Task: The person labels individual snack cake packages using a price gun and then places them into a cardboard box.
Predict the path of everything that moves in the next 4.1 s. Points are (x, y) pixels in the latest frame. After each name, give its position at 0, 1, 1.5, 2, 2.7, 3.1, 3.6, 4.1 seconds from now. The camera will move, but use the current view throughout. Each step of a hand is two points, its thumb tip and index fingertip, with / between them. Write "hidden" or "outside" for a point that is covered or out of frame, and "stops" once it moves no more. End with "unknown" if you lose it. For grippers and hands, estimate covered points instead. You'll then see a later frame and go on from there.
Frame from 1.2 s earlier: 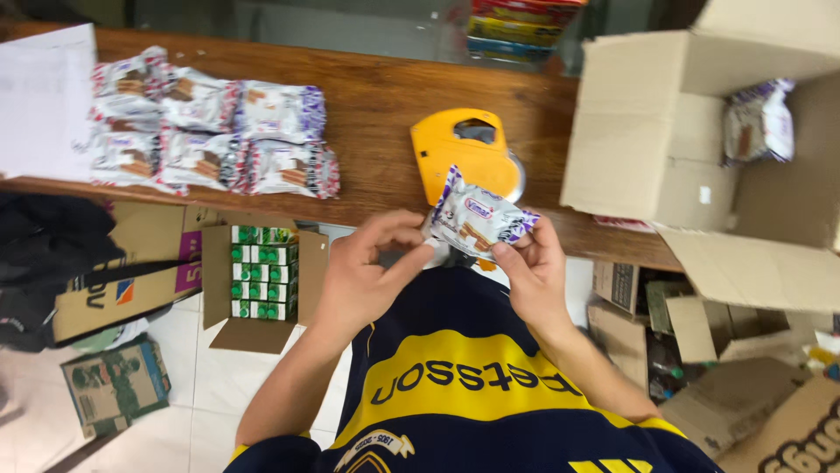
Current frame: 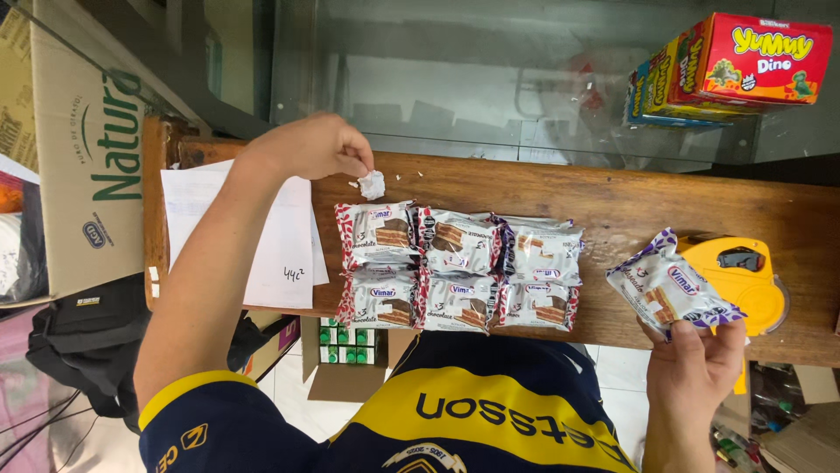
white and purple snack cake package: (672, 289) (678, 302) (645, 336) (695, 377) (701, 390) (715, 367) (630, 344) (620, 336)
yellow price gun: (735, 279) (735, 279) (735, 279) (735, 279) (735, 279) (735, 279) (737, 280) (716, 273)
left hand: (366, 171)/(367, 177) (364, 171)/(367, 178) (477, 280)/(483, 270) (683, 401)/(677, 355) (694, 385)/(714, 404) (682, 393)/(688, 383) (620, 364)/(598, 328) (614, 358)/(587, 317)
right hand: (680, 323)/(715, 299) (684, 337)/(724, 313) (671, 359)/(690, 341) (747, 379)/(762, 353) (719, 403)/(703, 366) (708, 395)/(708, 391) (727, 347)/(763, 333) (708, 347)/(725, 322)

